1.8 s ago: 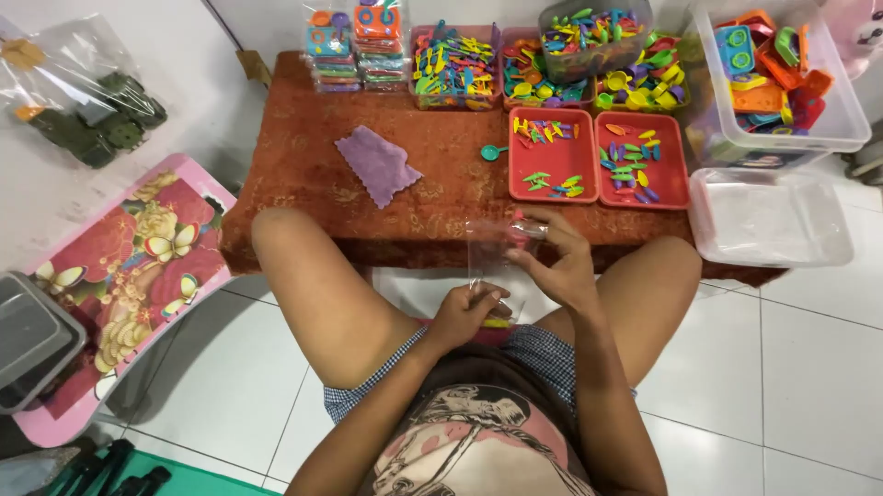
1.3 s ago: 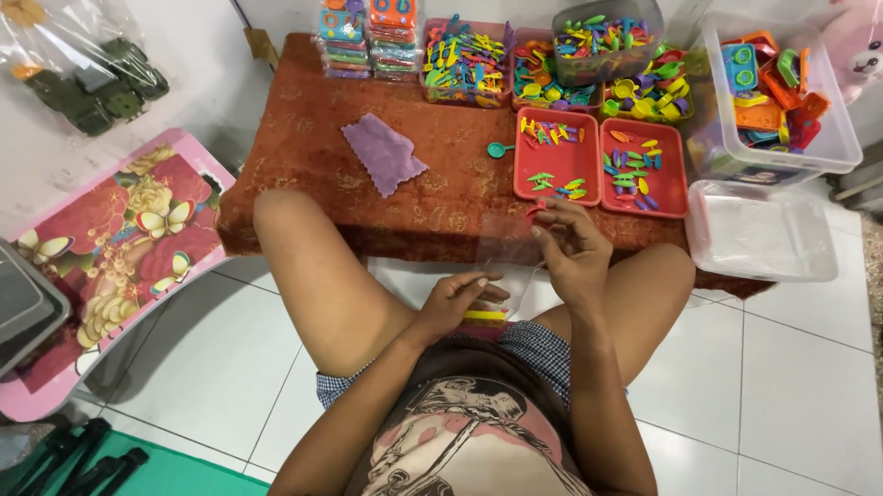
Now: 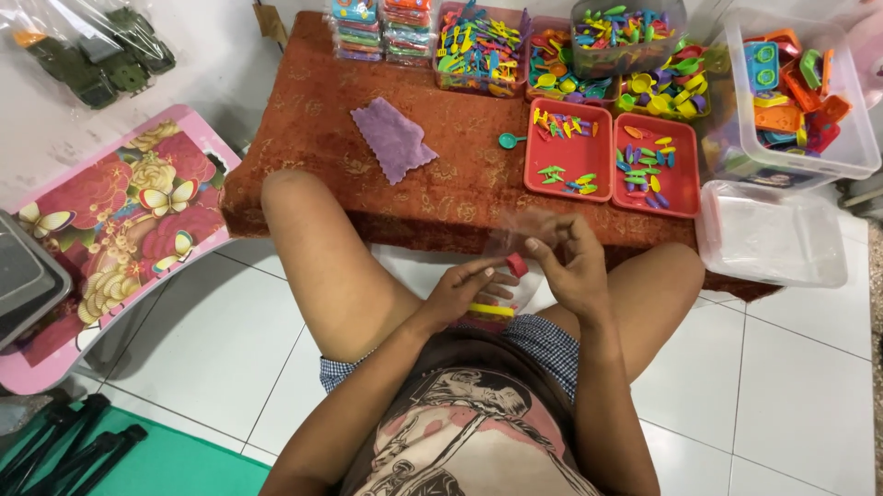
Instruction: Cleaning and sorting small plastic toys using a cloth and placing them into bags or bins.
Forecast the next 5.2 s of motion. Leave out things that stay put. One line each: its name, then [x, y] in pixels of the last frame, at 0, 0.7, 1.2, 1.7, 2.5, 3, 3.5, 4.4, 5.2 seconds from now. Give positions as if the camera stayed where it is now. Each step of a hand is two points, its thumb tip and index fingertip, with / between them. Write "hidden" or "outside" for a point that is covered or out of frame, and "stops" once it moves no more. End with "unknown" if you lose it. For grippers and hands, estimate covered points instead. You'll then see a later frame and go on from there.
clear plastic bag with yellow toy stove: [506, 267] [522, 251] [502, 236] [492, 216] [499, 217] [455, 192] [452, 200] [504, 221] [521, 247]
red toy pan: [516, 263] [525, 253] [497, 269] [487, 254] [486, 252] [461, 237] [470, 239] [498, 263] [504, 285]
teal toy pan: [508, 141] [508, 141] [508, 141] [508, 141] [508, 141] [508, 141] [479, 166] [545, 219] [576, 198]
left hand: [491, 271]/[507, 259] [500, 302]/[508, 278] [495, 290]/[496, 267] [479, 268]/[482, 245] [484, 265]/[485, 244] [457, 246]/[457, 224] [460, 240]/[463, 231] [479, 261]/[490, 251] [488, 273]/[492, 275]
right hand: [526, 245]/[537, 234] [542, 235]/[543, 228] [505, 262]/[512, 241] [506, 264]/[512, 245] [505, 258]/[512, 248] [501, 174]/[498, 162] [478, 170]/[484, 157] [547, 228]/[562, 223] [570, 206]/[580, 201]

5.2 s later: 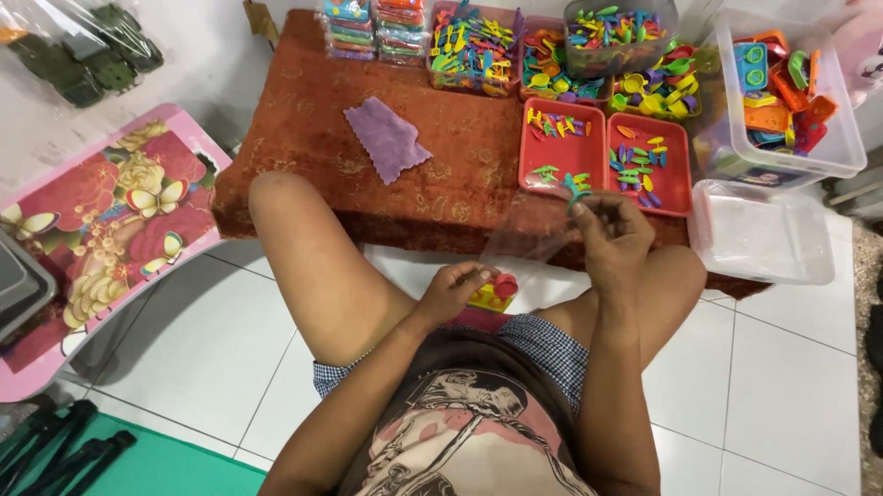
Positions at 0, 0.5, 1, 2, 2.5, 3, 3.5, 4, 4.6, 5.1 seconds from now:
teal toy pan: [577, 198] [590, 192] [596, 199] [552, 209] [561, 197] [558, 189] [544, 201] [564, 191] [569, 186] [534, 205]
right hand: [571, 207]/[581, 201] [582, 205]/[593, 201] [583, 207]/[596, 210] [557, 212]/[548, 192] [563, 194]/[566, 177] [564, 181]/[559, 168] [533, 216]/[538, 180] [557, 196]/[563, 169] [563, 188]/[564, 164] [530, 215]/[526, 191]

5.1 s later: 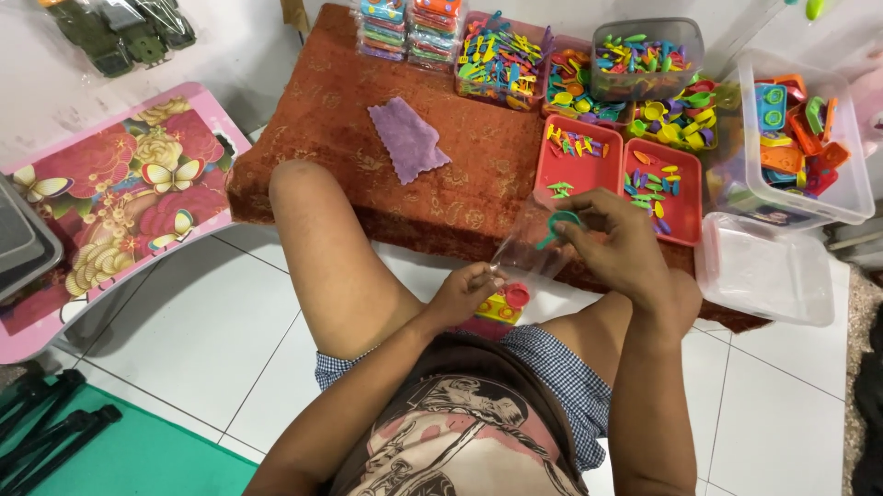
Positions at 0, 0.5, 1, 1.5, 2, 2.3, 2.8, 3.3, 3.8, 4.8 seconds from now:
teal toy pan: [561, 225] [546, 239] [556, 227] [537, 242] [518, 253] [514, 246] [528, 260] [520, 279] [508, 276] [519, 270]
right hand: [555, 233]/[554, 210] [555, 232]/[552, 218] [566, 225]/[563, 208] [554, 240]/[547, 227] [548, 243]/[545, 217] [538, 260]/[568, 225] [538, 255]/[540, 252] [541, 253]/[546, 244] [508, 281]/[518, 264] [525, 268]/[530, 259]

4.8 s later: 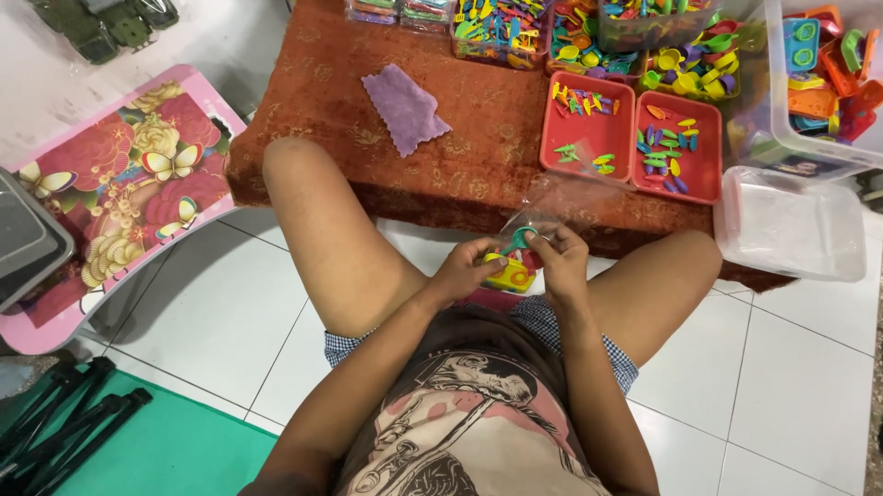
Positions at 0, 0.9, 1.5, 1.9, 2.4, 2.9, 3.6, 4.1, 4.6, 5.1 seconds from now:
clear plastic bag with yellow toy stove: [544, 223] [534, 204] [536, 202] [529, 198] [526, 222] [522, 206] [519, 229] [515, 231] stops
red toy pan: [531, 258] [529, 242] [527, 243] [523, 239] [523, 246] [517, 248] [517, 248] [515, 250] [512, 247] [515, 242]
teal toy pan: [523, 238] [505, 239] [502, 237] [496, 235] [500, 238] [492, 245] [494, 249] [492, 248] stops
left hand: [508, 263]/[509, 251] [492, 249]/[501, 235] [502, 264]/[503, 229] [499, 261]/[500, 229] [501, 263]/[503, 232] [510, 262]/[505, 239] [495, 237]/[505, 231] [490, 230]/[498, 227] [484, 226]/[491, 230] [483, 228]/[472, 216]
right hand: [529, 235]/[533, 226] [537, 236]/[540, 209] [534, 232]/[541, 221] [516, 257]/[529, 212] [513, 247]/[526, 228] [527, 234]/[532, 227] [534, 232]/[541, 231] [532, 233]/[535, 231] [533, 233]/[539, 228] [537, 234]/[554, 224]

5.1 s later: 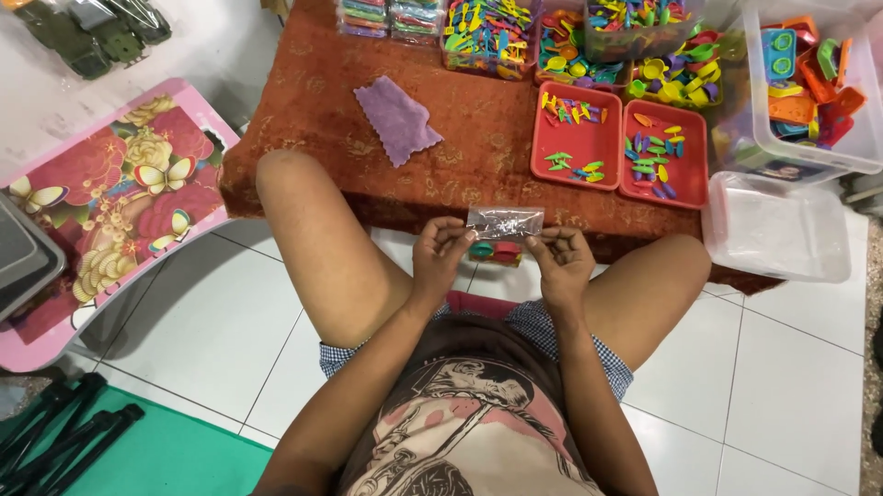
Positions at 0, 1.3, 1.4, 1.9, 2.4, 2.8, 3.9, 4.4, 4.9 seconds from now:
clear plastic bag with yellow toy stove: [502, 234] [512, 147] [508, 130] [510, 114] [476, 73] [388, 17] outside outside outside
red toy pan: [506, 249] [521, 136] [517, 118] [522, 105] [485, 56] outside outside outside outside
teal toy pan: [481, 249] [493, 133] [490, 115] [495, 99] [458, 61] [367, 5] outside outside outside
left hand: [475, 236]/[463, 224] [489, 98]/[484, 100] [489, 76]/[484, 79] [502, 96]/[498, 89] [464, 71]/[456, 60] [375, 24]/[368, 12] outside outside [429, 67]/[425, 58]
right hand: [528, 241]/[544, 231] [549, 113]/[567, 73] [529, 127]/[550, 83] [524, 108]/[542, 87] [551, 114]/[571, 86] [553, 181]/[551, 160] [515, 251]/[517, 211] [505, 247]/[505, 215] [504, 217]/[505, 190]

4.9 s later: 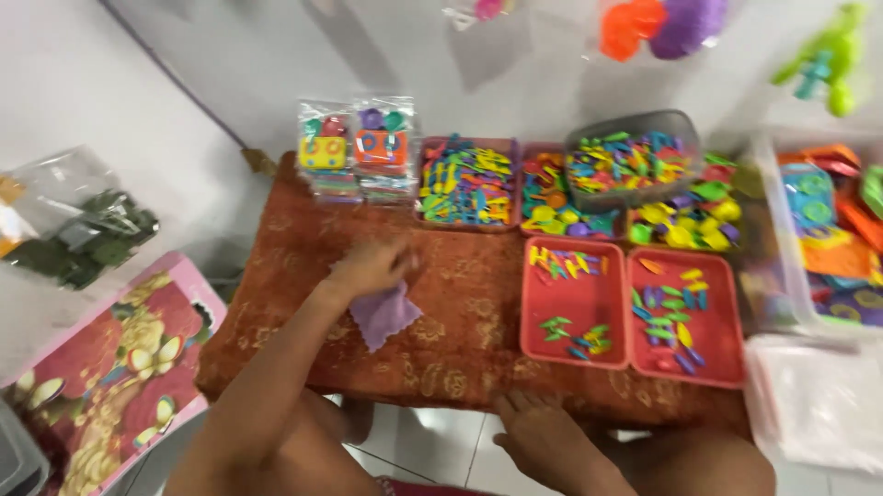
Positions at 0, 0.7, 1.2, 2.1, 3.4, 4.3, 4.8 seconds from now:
purple cleaning cloth: [382, 311] [382, 311] [382, 311] [441, 299] [486, 285] [542, 247] [502, 276]
orange toy stove: [832, 256] [832, 256] [832, 256] [864, 237] [509, 282] [503, 273] [493, 280]
left hand: [409, 264]/[406, 250] [477, 364]/[482, 347] [512, 349]/[504, 344] [509, 347]/[496, 337] [485, 280]/[479, 258] [513, 303]/[502, 251] [472, 262]/[495, 264]
right hand: [501, 439]/[501, 402] [587, 404]/[591, 362] outside [850, 282]/[843, 253] [607, 281]/[590, 289] [544, 241]/[549, 255] [527, 255]/[549, 235]

